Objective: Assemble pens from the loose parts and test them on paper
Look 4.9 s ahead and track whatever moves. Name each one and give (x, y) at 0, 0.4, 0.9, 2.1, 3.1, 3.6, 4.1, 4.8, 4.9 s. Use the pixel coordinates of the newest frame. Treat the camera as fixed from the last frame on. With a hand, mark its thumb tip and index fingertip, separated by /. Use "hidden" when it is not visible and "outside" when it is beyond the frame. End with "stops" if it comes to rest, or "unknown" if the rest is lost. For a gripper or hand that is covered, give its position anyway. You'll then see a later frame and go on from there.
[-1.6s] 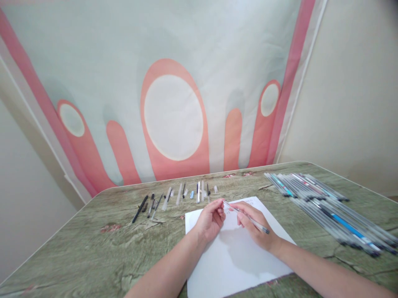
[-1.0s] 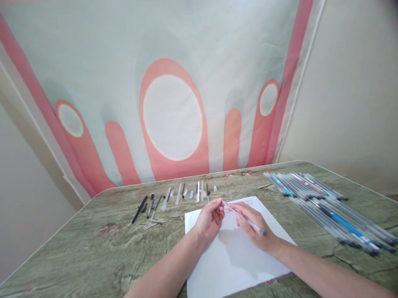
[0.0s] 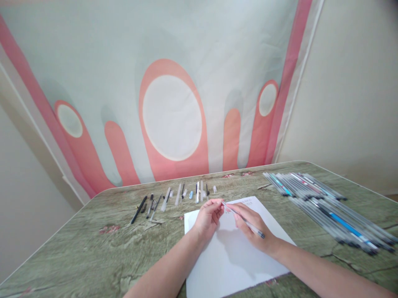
clear pen with dark end: (244, 219) (245, 214) (243, 214) (227, 187) (241, 213) (238, 214) (233, 213) (223, 204) (224, 204)
small translucent pen cap: (215, 190) (215, 190) (215, 190) hidden (213, 198) (217, 201) (218, 195) (207, 193) (207, 192)
left hand: (220, 203)/(222, 202) (223, 206)/(225, 199) (222, 206)/(224, 199) (218, 200)/(217, 201) (211, 196)/(212, 199) (215, 197)/(216, 199) (223, 203)/(218, 193) (218, 199)/(207, 189) (220, 200)/(207, 189)
right hand: (237, 218)/(226, 205) (239, 212)/(230, 203) (238, 212)/(229, 203) (220, 192)/(220, 186) (238, 209)/(227, 207) (233, 213)/(224, 210) (229, 213)/(223, 214) (228, 212)/(221, 204) (228, 212)/(222, 203)

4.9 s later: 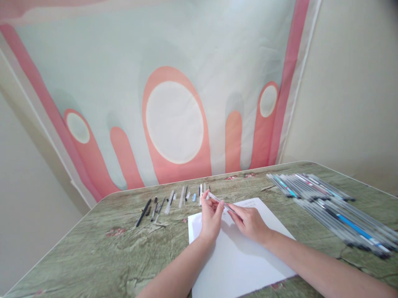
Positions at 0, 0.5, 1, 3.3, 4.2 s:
left hand: (223, 202)/(210, 191) (227, 204)/(211, 192) (226, 205)/(211, 194) (225, 204)/(222, 197) (231, 210)/(229, 222)

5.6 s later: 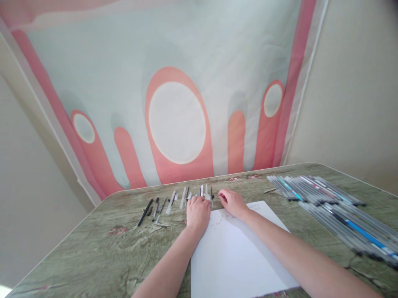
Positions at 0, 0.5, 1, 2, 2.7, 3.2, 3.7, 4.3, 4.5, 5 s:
translucent pen barrel: (206, 191) (209, 193) (211, 193) (213, 188) (193, 195) (192, 195) (191, 196) (190, 198) (192, 198) (193, 198)
thin black ink refill: (211, 194) (211, 194) (211, 194) (218, 194) (219, 195) (220, 195) (218, 195) (219, 185) stops
left hand: (209, 204)/(211, 205) (211, 206)/(209, 208) (208, 206)/(206, 207) (206, 199)/(208, 197) (208, 197)/(207, 196) (207, 196)/(207, 197) (204, 194)/(205, 197) (202, 195)/(203, 193) stops
right hand: (223, 197)/(219, 197) (222, 198)/(219, 198) (222, 198)/(219, 198) (214, 208)/(215, 208) (216, 209)/(219, 211) (216, 209)/(218, 210) (215, 207)/(217, 209) (233, 176)/(234, 172) (233, 179)/(235, 177) (231, 179)/(233, 177)

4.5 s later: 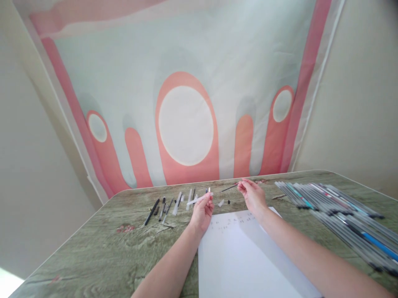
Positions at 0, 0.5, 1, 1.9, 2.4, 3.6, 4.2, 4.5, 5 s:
thin black ink refill: (230, 187) (227, 187) (223, 190) (211, 198) hidden hidden hidden hidden hidden
small black pen end plug: (229, 202) (229, 202) (229, 202) hidden hidden (230, 190) (221, 194) stops
right hand: (242, 182)/(243, 180) (240, 182)/(242, 181) (237, 184)/(237, 182) (222, 199)/(217, 195) (224, 198)/(222, 197) (231, 191)/(229, 190) (224, 197)/(220, 195) stops

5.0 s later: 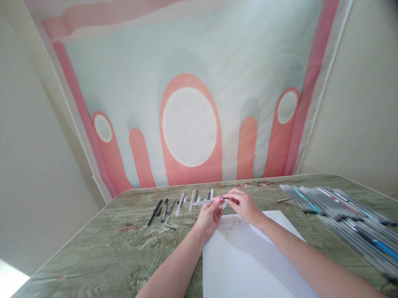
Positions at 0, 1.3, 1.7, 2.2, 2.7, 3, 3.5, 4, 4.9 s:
right hand: (227, 200)/(222, 198) (229, 203)/(225, 201) (228, 204)/(226, 202) (228, 198)/(231, 211) (227, 199)/(230, 209) (229, 195)/(232, 212) (228, 196)/(233, 211) (228, 201)/(230, 205) (227, 196)/(228, 210)

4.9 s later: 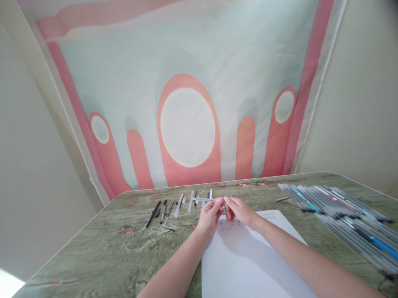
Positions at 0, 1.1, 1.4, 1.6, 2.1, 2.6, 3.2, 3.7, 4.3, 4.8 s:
translucent pen barrel: (208, 199) (207, 200) (207, 201) (207, 200) (209, 200) (208, 197) (208, 197) (208, 197) (228, 198) (259, 180)
small black pen end plug: hidden hidden (224, 200) (224, 199) (226, 199) (225, 201) hidden hidden (233, 213) (273, 175)
left hand: (220, 201)/(224, 204) (222, 201)/(225, 204) (220, 200)/(224, 201) (221, 201)/(224, 202) (222, 201)/(225, 200) (222, 201)/(225, 200) (222, 200)/(224, 202) (220, 199)/(222, 198) (230, 202)/(235, 212) (263, 245)/(263, 230)
right hand: (226, 196)/(227, 210) (226, 197)/(228, 210) (228, 196)/(227, 206) (226, 200)/(228, 208) (227, 196)/(228, 206) (225, 197)/(229, 207) (227, 196)/(225, 207) (226, 200)/(227, 206) (228, 204)/(220, 194) (249, 180)/(246, 180)

